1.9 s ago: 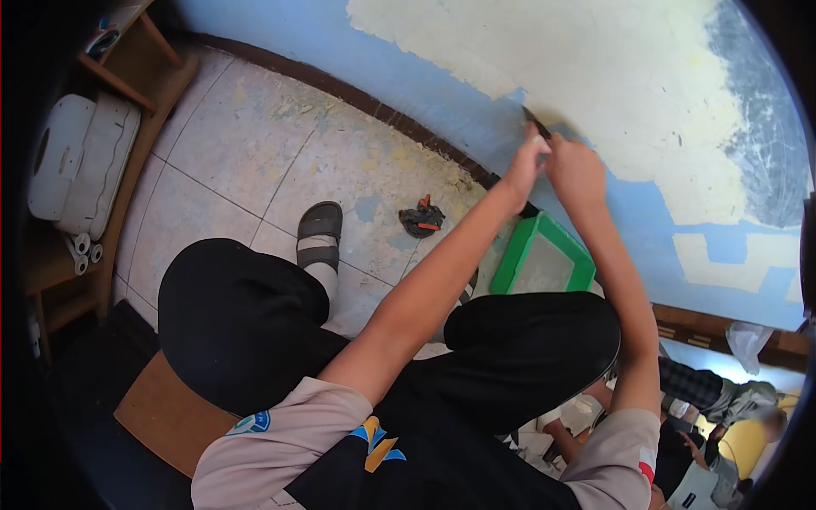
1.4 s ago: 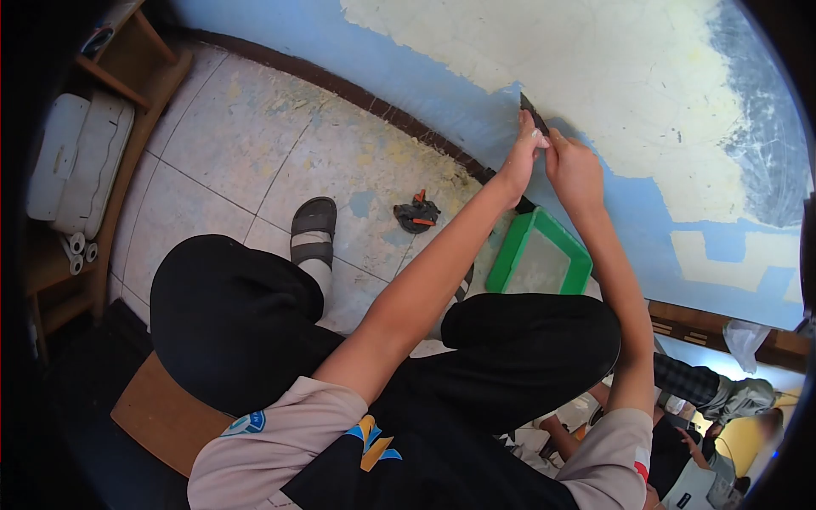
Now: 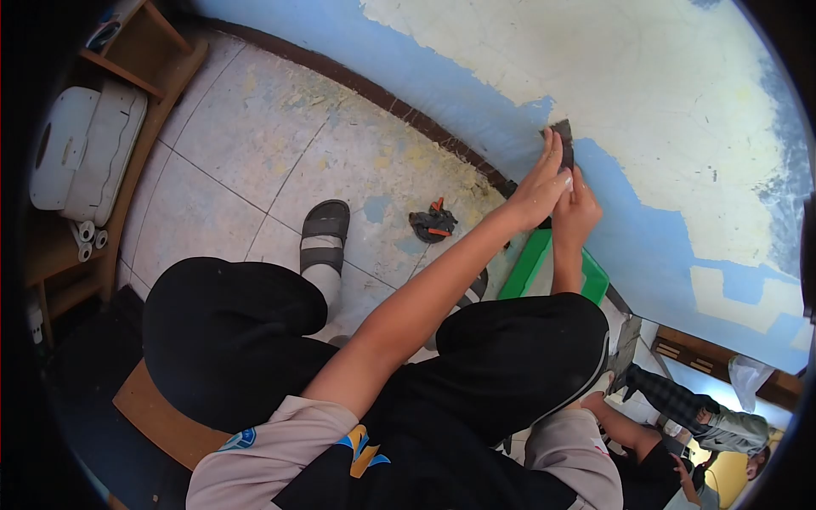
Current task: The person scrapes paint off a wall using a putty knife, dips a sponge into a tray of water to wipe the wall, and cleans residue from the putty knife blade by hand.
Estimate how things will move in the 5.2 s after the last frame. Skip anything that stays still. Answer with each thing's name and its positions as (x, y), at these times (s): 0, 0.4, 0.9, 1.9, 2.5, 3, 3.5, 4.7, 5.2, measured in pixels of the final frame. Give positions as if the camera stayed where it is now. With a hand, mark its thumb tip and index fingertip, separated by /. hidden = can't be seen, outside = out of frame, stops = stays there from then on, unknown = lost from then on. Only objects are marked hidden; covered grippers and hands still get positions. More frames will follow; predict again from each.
right hand: (563, 172)/(571, 161) (565, 181)/(574, 172) (571, 187)/(578, 176) (560, 177)/(568, 169) (567, 174)/(574, 167) (566, 171)/(573, 165) (570, 169)/(574, 163) (563, 170)/(568, 163) (563, 175)/(569, 166)

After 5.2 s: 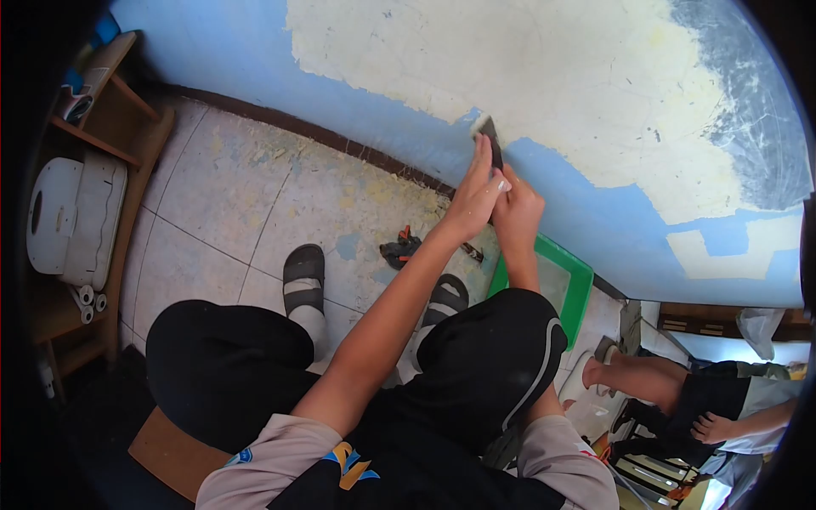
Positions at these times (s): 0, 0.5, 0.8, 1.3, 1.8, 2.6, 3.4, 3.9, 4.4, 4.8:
putty knife with wooden handle: (497, 157) (502, 162) (486, 152) (498, 153) (491, 142) (486, 126) (462, 122) (467, 129) (495, 192) (486, 261)
right hand: (503, 179)/(508, 169) (504, 180)/(509, 168) (492, 171)/(497, 159) (503, 170)/(508, 162) (497, 154)/(502, 148) (498, 136)/(509, 138) (477, 138)/(484, 138) (474, 149)/(478, 149) (502, 196)/(505, 192) (498, 258)/(496, 252)

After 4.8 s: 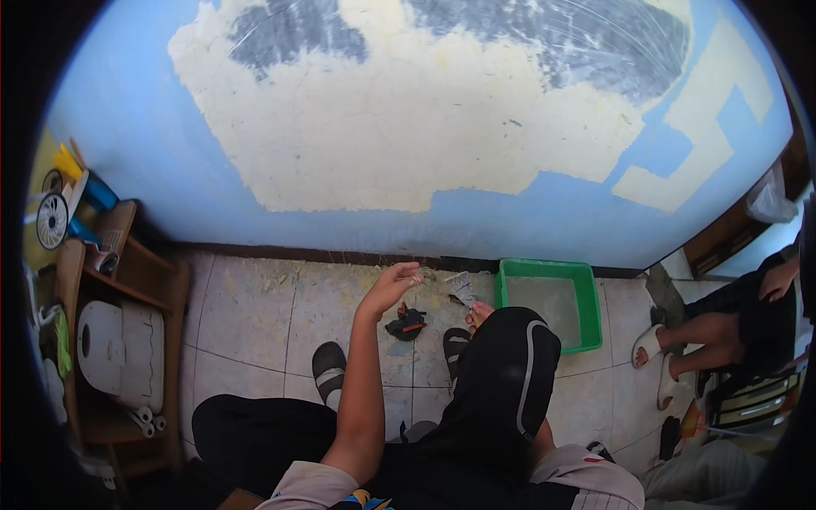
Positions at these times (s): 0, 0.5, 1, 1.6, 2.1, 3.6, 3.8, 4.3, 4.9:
putty knife with wooden handle: (468, 302) (512, 256) (524, 265) (483, 234) (407, 232) (477, 186) (485, 213) (459, 225) (461, 200)
left hand: (414, 276)/(416, 266) (492, 277)/(490, 260) (485, 292)/(479, 268) (471, 271)/(464, 268) (392, 276)/(387, 280) (424, 169)/(426, 158) (438, 171)/(451, 164) (455, 149)/(470, 138) (450, 151)/(463, 135)
right hand: (475, 295)/(474, 291) (515, 268)/(518, 260) (527, 271)/(525, 265) (480, 241)/(467, 244) (405, 237)/(395, 236) (482, 194)/(493, 188) (481, 224)/(485, 233) (469, 233)/(471, 221) (467, 196)/(480, 194)

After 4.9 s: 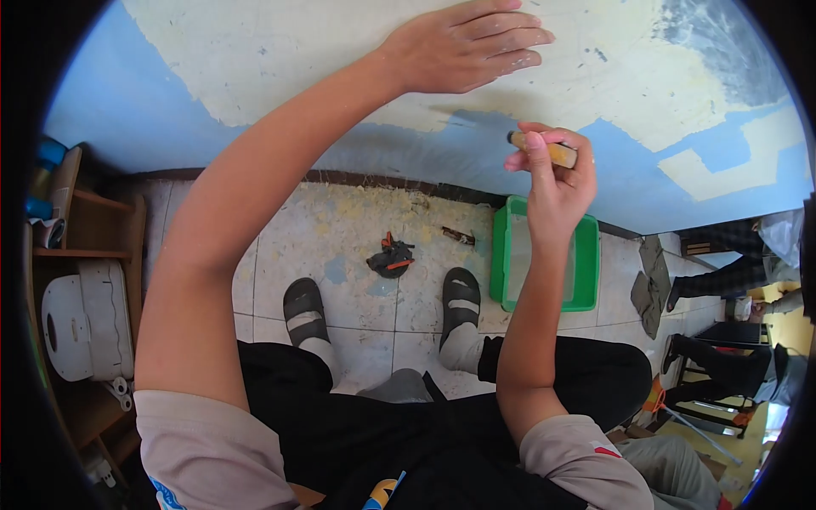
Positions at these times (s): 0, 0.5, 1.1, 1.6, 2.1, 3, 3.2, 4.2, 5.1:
putty knife with wooden handle: (514, 138) (492, 118) (492, 117) (487, 127) (485, 143) (525, 114) (515, 112) (485, 127) (485, 114)
right hand: (526, 135)/(543, 136) (495, 119)/(523, 113) (505, 121)/(532, 115) (492, 138)/(520, 139) (476, 153)/(501, 157) (554, 131)/(558, 129) (553, 130)/(554, 130) (510, 133)/(510, 134) (522, 125)/(509, 111)

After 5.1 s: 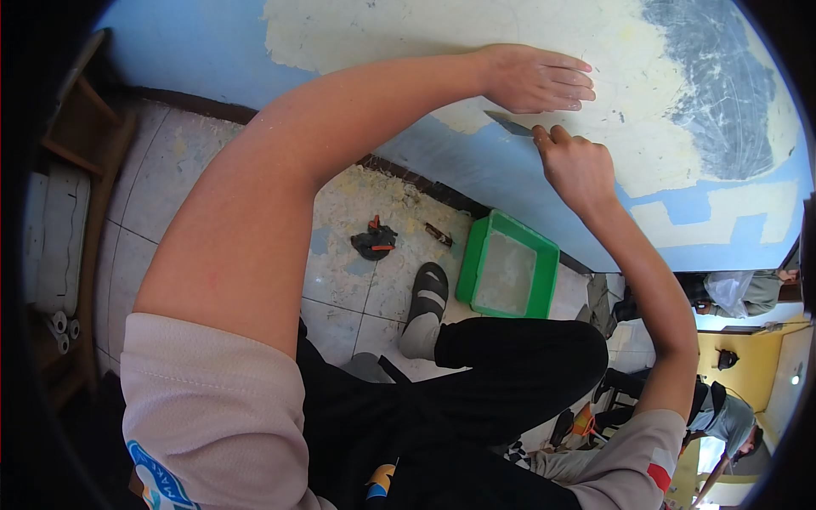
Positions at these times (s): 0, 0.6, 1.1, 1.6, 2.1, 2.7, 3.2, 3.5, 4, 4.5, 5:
putty knife with wooden handle: (530, 133) (494, 165) (393, 204) (322, 211) (340, 208) (350, 216) (359, 205) (360, 209) (354, 205) (346, 219) (338, 182)
dark gray and orange ragged sponge: (374, 241) (374, 241) (374, 241) (365, 241) (393, 222) (383, 206) (375, 229) (375, 224) (371, 226) (375, 223) (393, 230)
left hand: (554, 106)/(576, 101) (560, 114)/(576, 109) (382, 208)/(364, 216) (336, 212)/(333, 219) (348, 212)/(347, 221) (355, 223)/(340, 236) (368, 202)/(354, 223) (370, 205)/(352, 221) (357, 204)/(340, 220) (352, 223)/(328, 236) (349, 189)/(326, 204)
right hand: (555, 149)/(549, 136) (517, 174)/(508, 160) (394, 214)/(388, 209) (368, 246)/(375, 226) (404, 216)/(410, 210) (388, 199)/(402, 191) (393, 206)/(382, 216) (401, 197)/(389, 211) (391, 192)/(382, 205) (385, 193)/(382, 206) (410, 203)/(402, 208)

